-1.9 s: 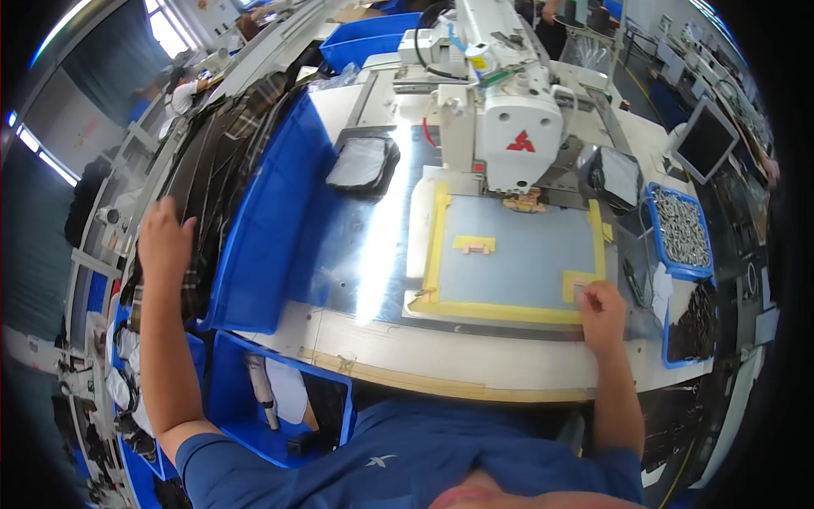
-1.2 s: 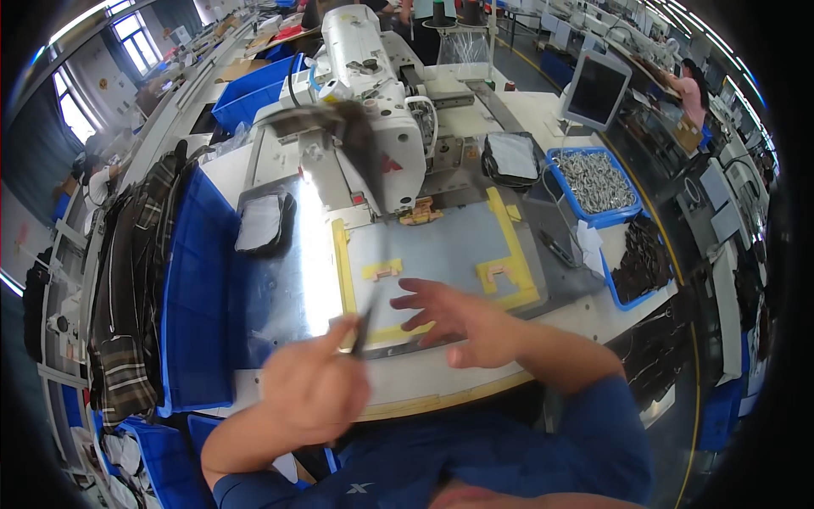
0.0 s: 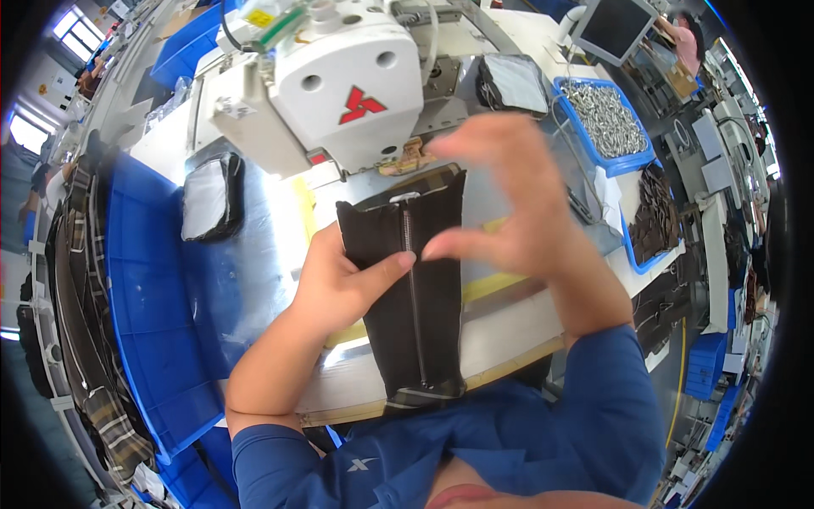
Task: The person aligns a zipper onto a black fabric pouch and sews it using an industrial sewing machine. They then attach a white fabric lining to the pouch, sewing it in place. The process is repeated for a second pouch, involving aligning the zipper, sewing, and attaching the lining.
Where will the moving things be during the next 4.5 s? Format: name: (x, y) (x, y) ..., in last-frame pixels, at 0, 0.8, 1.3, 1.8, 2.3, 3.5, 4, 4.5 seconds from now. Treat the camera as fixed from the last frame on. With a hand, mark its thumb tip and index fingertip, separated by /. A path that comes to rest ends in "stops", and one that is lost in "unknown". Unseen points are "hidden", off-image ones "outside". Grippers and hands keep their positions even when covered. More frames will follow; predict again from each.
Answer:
dark zippered panel with plaid lining: (410, 290) (406, 284) (431, 281) (424, 273) (426, 280) (426, 337) (425, 338) (419, 333)
left hand: (410, 256)/(410, 223) (416, 286)/(403, 224) (441, 317)/(439, 288) (400, 306)/(400, 311) (406, 322)/(428, 316) (401, 330)/(410, 342) (395, 323)/(403, 328) (386, 349)/(370, 316)
right hand: (431, 238)/(439, 150) (513, 150)/(490, 184) (444, 280)/(414, 220) (432, 294)/(411, 247) (432, 298)/(412, 263) (447, 291)/(430, 275) (454, 319)/(431, 299) (454, 329)/(443, 310)

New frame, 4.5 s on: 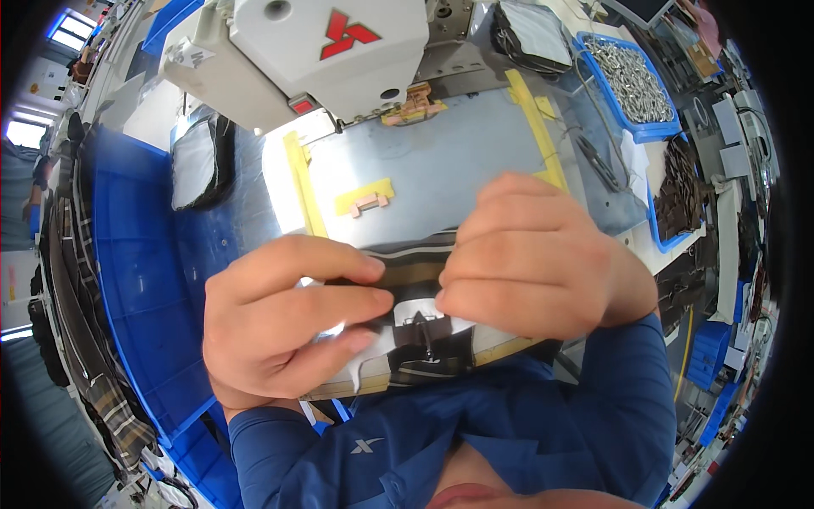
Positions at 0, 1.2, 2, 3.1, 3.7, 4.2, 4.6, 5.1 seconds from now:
dark zippered panel with plaid lining: (424, 312) (429, 315) (425, 305) (451, 221) (454, 227) (453, 227) (451, 229) (448, 242)
left hand: (382, 337)/(363, 297) (406, 343)/(409, 303) (417, 254)/(409, 236) (441, 221)/(423, 146) (439, 225)/(420, 148) (440, 226)/(419, 149) (441, 225)/(419, 149) (424, 226)/(410, 147)
right hand: (465, 314)/(452, 292) (467, 310)/(458, 289) (446, 259)/(452, 240) (452, 173)/(447, 150) (443, 177)/(439, 151) (442, 176)/(438, 153) (441, 173)/(438, 152) (434, 181)/(430, 153)

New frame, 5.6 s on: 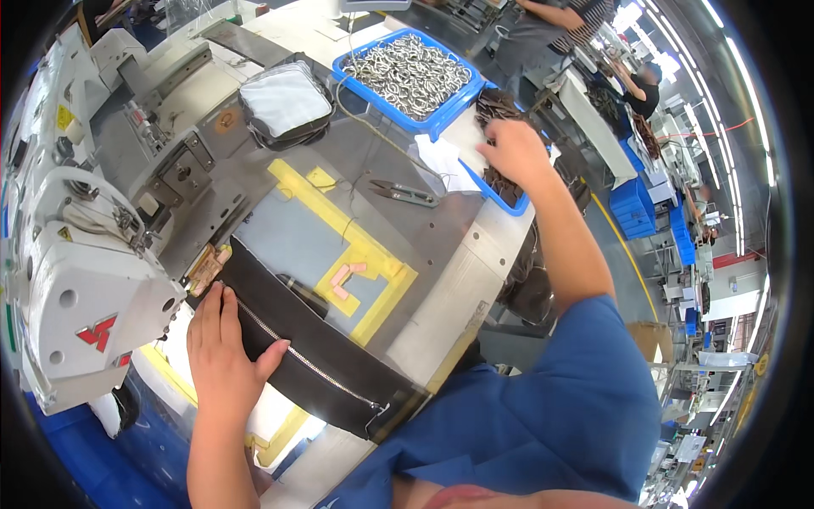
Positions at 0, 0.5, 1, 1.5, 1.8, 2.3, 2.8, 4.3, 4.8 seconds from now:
dark zippered panel with plaid lining: (303, 350) (302, 350) (300, 350) (299, 350) (301, 350) (297, 349) (300, 354) (284, 364) (295, 368)
small dark leather tab: (491, 141) (420, 123) (216, 292) (215, 296) (218, 296) (215, 293) (217, 294) (202, 308) (206, 307)
left hand: (277, 347)/(226, 292) (290, 342)/(247, 298) (304, 348)/(258, 305) (304, 352)/(264, 318) (305, 352)/(264, 317) (292, 344)/(238, 302) (282, 349)/(232, 306) (267, 350)/(222, 321) (267, 350)/(219, 315)
right hand: (479, 149)/(490, 141) (434, 122)/(434, 119) (260, 286)/(234, 276) (262, 294)/(244, 285) (261, 293)/(248, 286) (261, 287)/(241, 285) (256, 283)/(243, 284) (242, 298)/(228, 296) (243, 301)/(233, 295)

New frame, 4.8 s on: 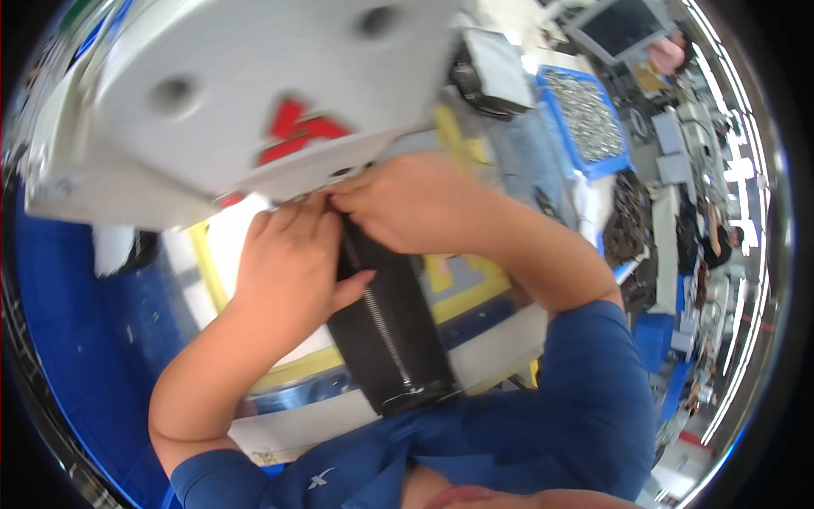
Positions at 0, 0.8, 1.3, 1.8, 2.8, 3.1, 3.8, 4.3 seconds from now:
dark zippered panel with plaid lining: (378, 312) (389, 288) (401, 291) (402, 294) (400, 285) (399, 287) (393, 287) (376, 291)
small dark leather tab: (329, 201) (363, 192) (363, 192) (361, 197) hidden hidden hidden hidden
silver metal D-ring: hidden (573, 128) (501, 110) (364, 203) (360, 194) hidden hidden hidden
left hand: (354, 279)/(327, 217) (373, 281)/(364, 231) (379, 285)/(375, 230) (380, 281)/(365, 211) (378, 280)/(364, 205) (379, 277)/(363, 205) (370, 252)/(347, 203) (351, 247)/(327, 212)
right hand: (364, 218)/(351, 206) (570, 130)/(568, 121) (514, 116)/(510, 103) (386, 201)/(372, 194) (399, 216)/(375, 187) (394, 216)/(376, 191) (380, 196)/(366, 184) (361, 206)/(359, 197)

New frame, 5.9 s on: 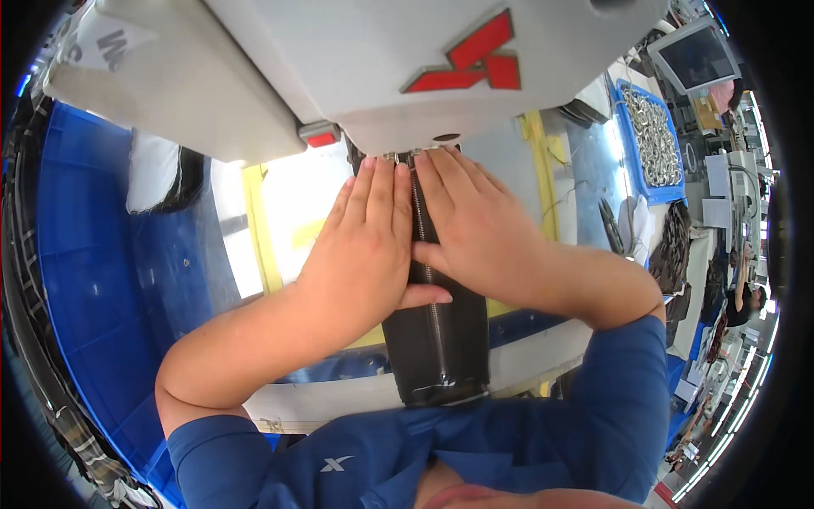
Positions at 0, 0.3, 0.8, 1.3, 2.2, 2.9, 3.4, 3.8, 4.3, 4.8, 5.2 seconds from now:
small black pouch with white lining: (161, 174) (161, 174) (161, 174) (161, 174) (234, 273) (418, 255) (427, 270) (424, 275) stops
left hand: (437, 293)/(398, 174) (430, 287)/(397, 167) (429, 277)/(401, 162) (424, 276)/(402, 164) (293, 342)/(294, 345) (364, 208)/(376, 197) (375, 228)/(388, 209) (395, 233)/(396, 217) (392, 232)/(401, 218) (395, 235)/(397, 221) (395, 226)/(394, 219)
right hand: (417, 246)/(425, 162) (415, 241)/(424, 157) (414, 247)/(424, 158) (413, 246)/(422, 155) (405, 287)/(387, 234) (443, 213)/(451, 198) (436, 230)/(443, 213) (436, 235)/(451, 221) (429, 233)/(430, 217) (432, 226)/(434, 217) (430, 223)/(428, 216)

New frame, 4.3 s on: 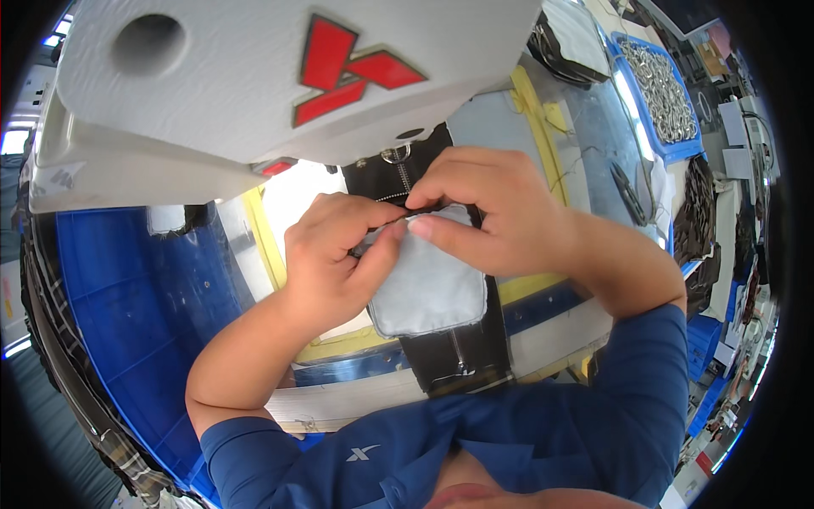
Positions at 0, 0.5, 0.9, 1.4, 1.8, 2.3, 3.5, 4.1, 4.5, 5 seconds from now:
small black pouch with white lining: (426, 270) (425, 271) (425, 272) (414, 251) (413, 201) (388, 199) (384, 200) (383, 192) (381, 196) (410, 200)
left hand: (390, 230)/(397, 215) (395, 232)/(394, 218) (393, 224)/(392, 216) (377, 194)/(364, 188) (347, 163)/(345, 134) (337, 155)/(333, 136) (311, 184)/(310, 156) (296, 162)/(301, 140) (308, 157)/(303, 140) (343, 265)/(330, 198)
right hand: (424, 228)/(423, 211) (428, 220)/(429, 210) (426, 217)/(424, 209) (418, 185)/(426, 177) (413, 132)/(427, 128) (406, 130)/(422, 130) (408, 129)/(427, 127) (411, 133)/(426, 130) (428, 138)/(422, 134) (426, 134)/(437, 129)

